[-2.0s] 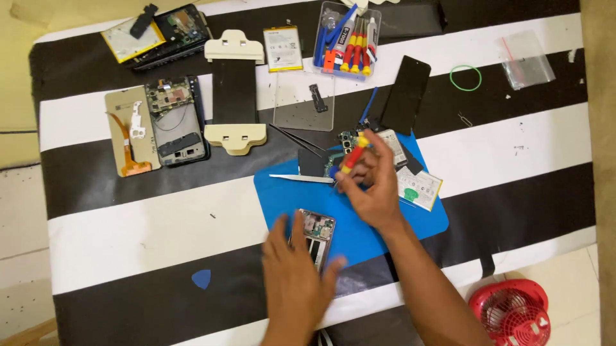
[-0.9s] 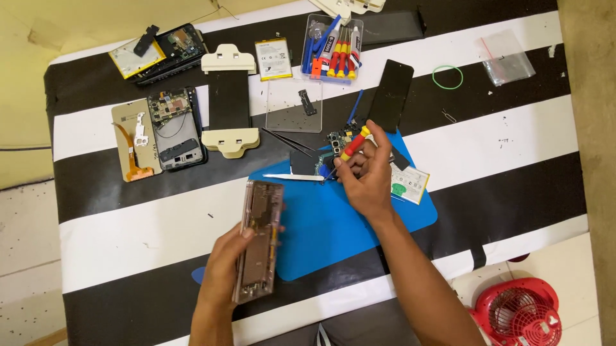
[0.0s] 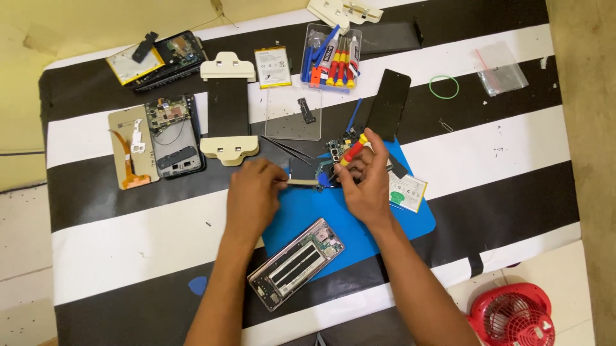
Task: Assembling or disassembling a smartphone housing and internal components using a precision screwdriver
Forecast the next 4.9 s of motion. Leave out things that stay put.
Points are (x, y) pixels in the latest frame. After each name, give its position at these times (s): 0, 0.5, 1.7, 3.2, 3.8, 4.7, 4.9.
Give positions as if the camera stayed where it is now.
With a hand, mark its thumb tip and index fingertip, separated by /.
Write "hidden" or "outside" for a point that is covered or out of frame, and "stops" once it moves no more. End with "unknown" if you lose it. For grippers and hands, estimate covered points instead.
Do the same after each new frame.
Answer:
red and yellow precision screwdriver: (350, 155) (336, 162) (344, 158) (347, 159) (347, 162) (391, 149) (394, 147)
silver tweezers: (296, 182) (293, 203) (288, 212) stops
left hand: (285, 184)/(284, 181) (290, 196)/(287, 199) (298, 191)/(298, 168) (271, 180)/(283, 169) (250, 172)/(262, 160) (303, 193)/(306, 168) (305, 186)/(308, 168)
right hand: (341, 167)/(370, 130) (333, 174)/(357, 136) (336, 170)/(365, 134) (340, 171)/(364, 138) (337, 171)/(354, 136) (379, 148)/(412, 127) (382, 145)/(415, 126)

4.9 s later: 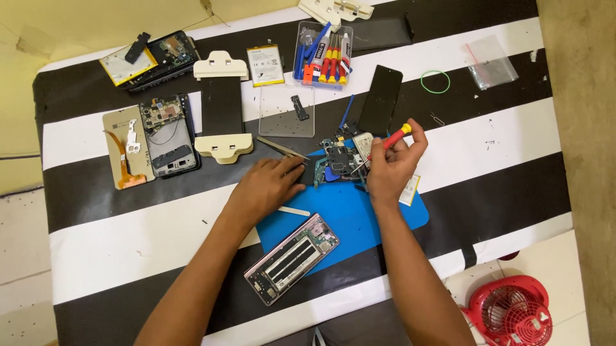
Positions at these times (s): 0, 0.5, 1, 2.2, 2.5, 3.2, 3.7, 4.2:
red and yellow precision screwdriver: (390, 142) (391, 137) (392, 136) (378, 137) (379, 137) (349, 193) (339, 197) (347, 192)
left hand: (302, 183)/(304, 165) (298, 173)/(303, 163) (296, 163)/(301, 159) (282, 186)/(290, 176) (273, 182)/(281, 171) (303, 260)/(289, 232) (315, 268)/(289, 232) (320, 274)/(289, 231)
right hand: (378, 140)/(410, 120) (380, 137)/(410, 118) (380, 136)/(410, 117) (365, 140)/(396, 116) (366, 138)/(400, 116) (340, 199)/(366, 166) (326, 210)/(350, 174) (334, 203)/(362, 169)

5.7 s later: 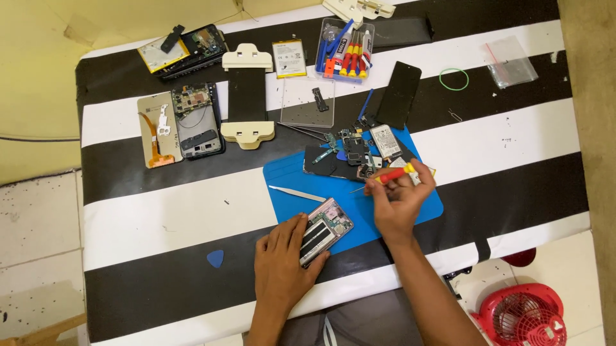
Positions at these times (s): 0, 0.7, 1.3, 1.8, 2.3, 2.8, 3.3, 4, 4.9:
red and yellow precision screwdriver: (387, 178) (361, 174) (356, 171) stops
silver tweezers: (297, 193) (300, 198) (344, 241) (356, 232) (347, 234) (350, 236) (354, 238) stops
left hand: (326, 251)/(304, 216) (285, 197)/(285, 193) (318, 240)/(322, 237) (325, 236)/(312, 208) (324, 233)/(312, 207) (324, 232)/(311, 208) (324, 231)/(310, 206) (327, 231)/(313, 205) (329, 229)/(315, 206)
right hand: (368, 184)/(407, 161) (353, 175)/(367, 153) (345, 242)/(341, 214) (350, 233)/(351, 228) (340, 237)/(342, 227) (342, 234)/(334, 219) (346, 232)/(338, 218) (350, 232)/(345, 220) (349, 225)/(341, 220)

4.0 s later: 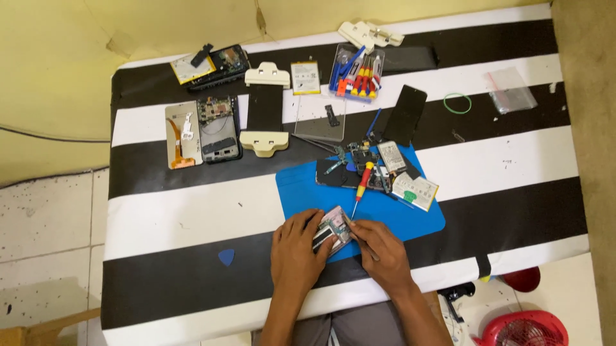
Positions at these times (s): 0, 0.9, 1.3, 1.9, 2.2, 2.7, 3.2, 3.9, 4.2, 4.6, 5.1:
silver tweezers: (363, 240) (362, 239) (359, 236) (361, 244) (374, 221) (368, 199) (369, 198) (372, 199) (394, 217) (394, 198) (394, 202)
left hand: (333, 238)/(321, 213) (336, 236)/(323, 214) (335, 237)/(323, 213) (334, 236)/(323, 214) (343, 247)/(320, 212) (341, 252)/(321, 216) (341, 249)/(321, 216) (317, 270)/(294, 227) (307, 257)/(296, 209) (307, 257)/(298, 210) (312, 257)/(292, 214)
right hand: (355, 241)/(351, 228) (355, 233)/(348, 227) (356, 234)/(348, 226) (352, 236)/(348, 230) (366, 224)/(375, 213) (366, 204)/(387, 170) (364, 204)/(385, 170) (365, 210)/(392, 173) (387, 223)/(415, 189) (378, 196)/(391, 179) (363, 194)/(383, 159)

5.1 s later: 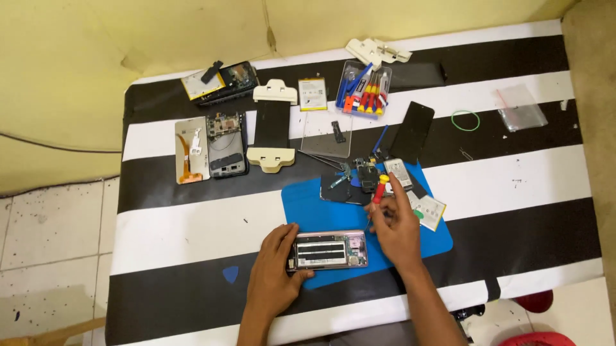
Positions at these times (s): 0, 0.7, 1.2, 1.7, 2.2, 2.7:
red and yellow precision screwdriver: (378, 194) (358, 213) (353, 220) (345, 219) (350, 215) (342, 220)
right hand: (371, 208)/(391, 173) (351, 223)/(372, 196) (347, 226)/(369, 204) (339, 226)/(352, 206) (345, 221)/(362, 201) (333, 228)/(348, 206)

